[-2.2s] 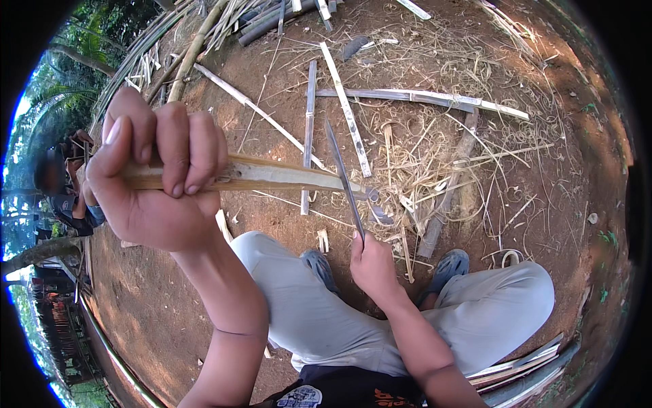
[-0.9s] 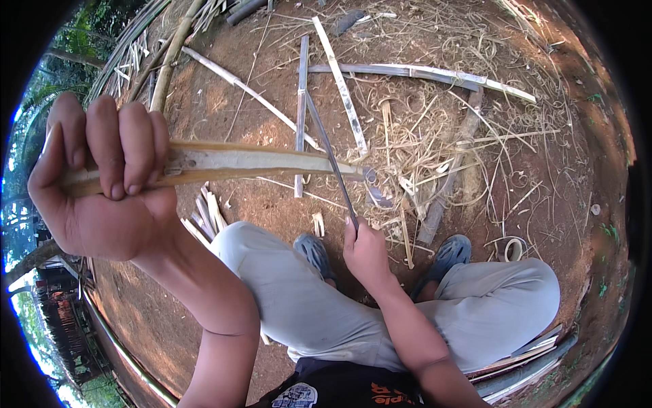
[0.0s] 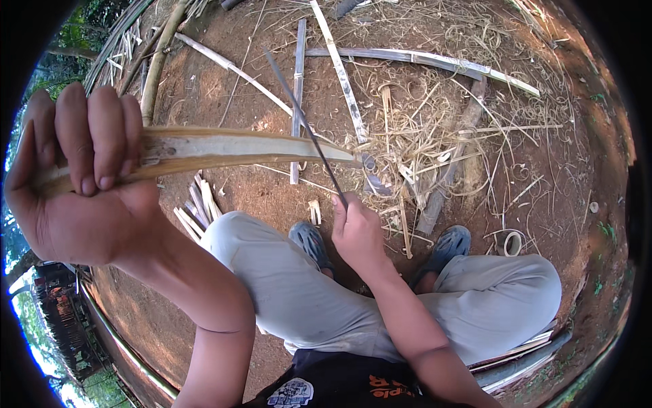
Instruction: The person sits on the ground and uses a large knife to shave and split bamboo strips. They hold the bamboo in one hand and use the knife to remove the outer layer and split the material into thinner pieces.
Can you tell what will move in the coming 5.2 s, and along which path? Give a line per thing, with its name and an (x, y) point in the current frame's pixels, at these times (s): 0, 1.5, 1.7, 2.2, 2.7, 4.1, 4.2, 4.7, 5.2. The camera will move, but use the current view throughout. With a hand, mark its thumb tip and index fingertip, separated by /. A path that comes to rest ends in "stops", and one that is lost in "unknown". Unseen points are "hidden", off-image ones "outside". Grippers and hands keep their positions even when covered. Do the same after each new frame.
large machete knife: (312, 138) (356, 172) (356, 166) (357, 157) (360, 170) (361, 173) (362, 173) (370, 184) (357, 166)
wide split bamboo strip: (209, 148) (190, 164) (189, 168) (186, 159) (169, 181) (198, 164) (194, 160) (181, 141) (192, 144)
right hand: (342, 207)/(346, 210) (359, 209)/(362, 215) (360, 207)/(358, 213) (358, 206)/(360, 211) (364, 209)/(367, 218) (365, 212)/(367, 222) (366, 210)/(368, 220) (374, 218)/(376, 225) (360, 208)/(364, 220)

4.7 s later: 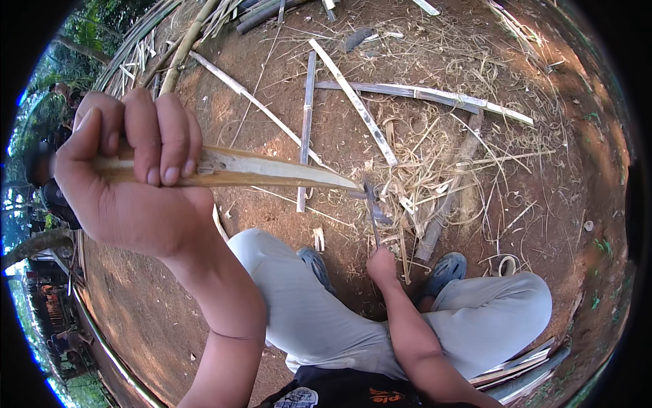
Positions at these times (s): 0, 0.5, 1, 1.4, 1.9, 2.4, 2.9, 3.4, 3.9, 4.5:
large machete knife: (372, 214) (361, 197) (363, 200) (362, 187) (362, 186) (361, 200) (368, 203) stops
wide split bamboo strip: (244, 167) (241, 170) (245, 181) (244, 180) (241, 173) (244, 172) (254, 173) (268, 170) (271, 175) (285, 203)
left hand: (81, 115)/(108, 158) (83, 121)/(106, 155) (72, 134)/(96, 171) (77, 135)/(101, 172) (81, 121)/(102, 162) (84, 118)/(105, 154) (85, 122)/(108, 156) (88, 120)/(114, 150) (81, 123)/(110, 155) (66, 225)/(101, 231)
right hand: (375, 246)/(377, 253) (363, 236)/(366, 247) (367, 236)/(370, 247) (366, 235)/(367, 242) (366, 234)/(368, 238) (363, 241)/(365, 253) (369, 238)/(371, 249) (367, 238)/(370, 245) (371, 242)/(371, 249) (364, 236)/(363, 246)

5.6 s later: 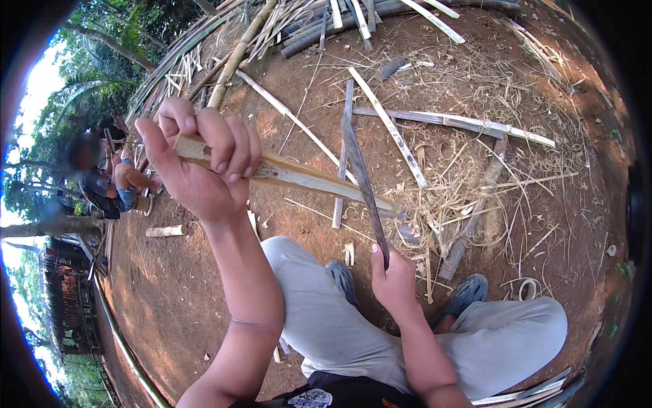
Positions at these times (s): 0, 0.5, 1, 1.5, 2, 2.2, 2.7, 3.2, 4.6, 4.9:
large machete knife: (367, 192) (310, 187) (332, 201) (347, 229) (333, 203) (406, 228) (401, 230) (392, 230) (412, 224) (414, 222)
wide split bamboo strip: (285, 173) (294, 187) (290, 198) (317, 212) (323, 197) (326, 200) (308, 193) (290, 199) (324, 156) (343, 133)
left hand: (130, 126)/(191, 120) (130, 133)/(205, 178) (139, 137)/(194, 201) (150, 138)/(207, 225) (140, 130)/(188, 207) (134, 137)/(183, 222) (136, 121)/(164, 192) (144, 148)/(164, 161) (217, 126)/(250, 132) (367, 189)/(352, 187)
right hand: (376, 248)/(379, 261) (346, 286)/(356, 286) (359, 289)/(366, 291) (374, 293)/(380, 292) (367, 279)/(371, 284) (402, 261)/(402, 273) (395, 265)/(396, 276) (391, 264)/(392, 274) (382, 260)/(401, 254) (381, 257)/(400, 252)

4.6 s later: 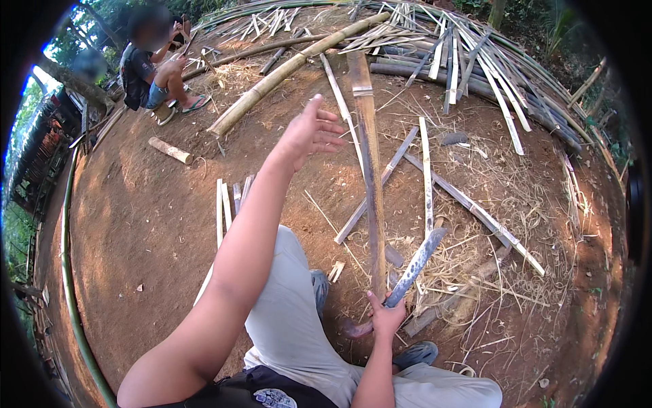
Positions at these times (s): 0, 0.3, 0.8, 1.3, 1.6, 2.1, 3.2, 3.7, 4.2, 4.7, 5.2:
large machete knife: (410, 275) (415, 275) (463, 270) (496, 225) (416, 269) (423, 267) (531, 237) (518, 242) (589, 260) (580, 258) (460, 250)
wide split bamboo strip: (372, 178) (408, 173) (463, 189) (493, 207) (482, 248) (473, 253) (466, 290) (503, 286) (495, 279) (492, 293) (485, 256)
left hand: (319, 96)/(336, 120) (409, 231)/(389, 220) (449, 210)/(450, 215) (475, 220)/(481, 233) (456, 265)/(454, 285) (450, 279)/(448, 295) (427, 325)/(419, 320) (441, 327)/(440, 326) (436, 320)/(438, 320) (442, 331)/(441, 327) (461, 288)/(444, 307)
right hand: (369, 292)/(387, 295) (374, 289)/(390, 293) (425, 298)/(422, 293) (498, 297)/(507, 285) (468, 295)/(476, 293) (481, 278)/(486, 283) (531, 283)/(533, 280) (530, 296)/(532, 296) (563, 277)/(548, 287) (546, 265)/(540, 277) (480, 282)/(502, 291)

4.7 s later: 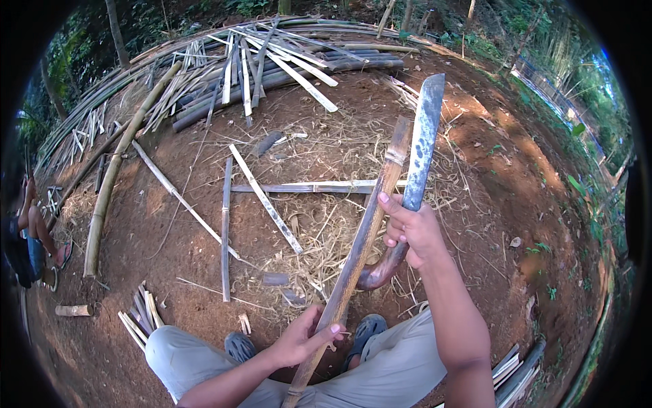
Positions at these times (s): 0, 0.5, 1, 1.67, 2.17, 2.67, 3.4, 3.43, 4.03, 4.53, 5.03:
large machete knife: (421, 158) (286, 251) (296, 234) (342, 158) (333, 157) (320, 198) (279, 260) (281, 247) (316, 189) (330, 179) (367, 143)
wide split bamboo strip: (357, 255) (318, 234) (309, 252) (320, 246) (313, 245) (315, 246) (304, 246) (305, 255) (311, 258) (308, 250) (299, 253)
left hand: (334, 319)/(337, 314) (317, 276)/(316, 302) (326, 299)/(307, 310) (333, 315)/(308, 320) (328, 310)/(304, 314) (331, 310)/(309, 316) (305, 292)/(304, 303) (305, 293)/(304, 304) (313, 294)/(311, 304) (303, 290)/(313, 309) (289, 277)/(303, 296)
right hand: (382, 196)/(389, 208) (321, 263)/(360, 248) (329, 231)/(363, 215) (355, 193)/(388, 196) (356, 199)/(384, 203) (360, 205)/(386, 209) (314, 261)/(349, 245) (318, 248)/(353, 236) (340, 212)/(373, 215) (356, 201)/(383, 216) (387, 181)/(403, 211)

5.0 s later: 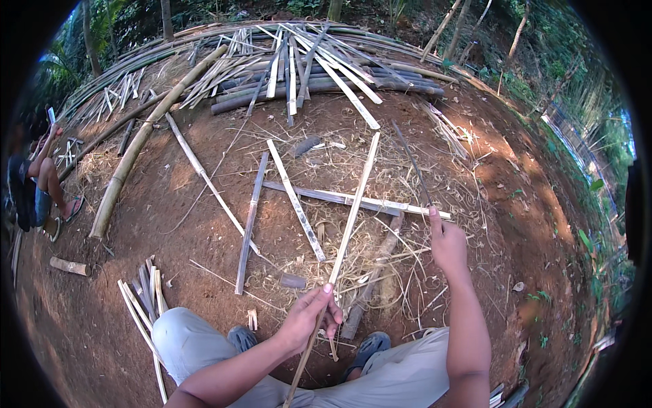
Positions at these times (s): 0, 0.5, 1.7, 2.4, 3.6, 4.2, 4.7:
large machete knife: (417, 171) (305, 294) (383, 184) (369, 203) (333, 239) (391, 213) (362, 223)
wide split bamboo strip: (338, 263) (338, 261) (359, 268) (360, 269) (351, 267) (341, 269) (266, 246)
left hand: (325, 285)/(333, 305) (343, 298)/(340, 308) (355, 318)/(351, 320) (356, 319)/(350, 319) (354, 318)/(345, 331) (333, 285)/(339, 310) (253, 224)/(285, 245)
right hand: (430, 211)/(435, 240) (361, 286)/(372, 289) (415, 223)/(417, 225) (420, 220)/(424, 220) (393, 237)/(395, 236) (407, 237)/(411, 238) (355, 264)/(360, 278)

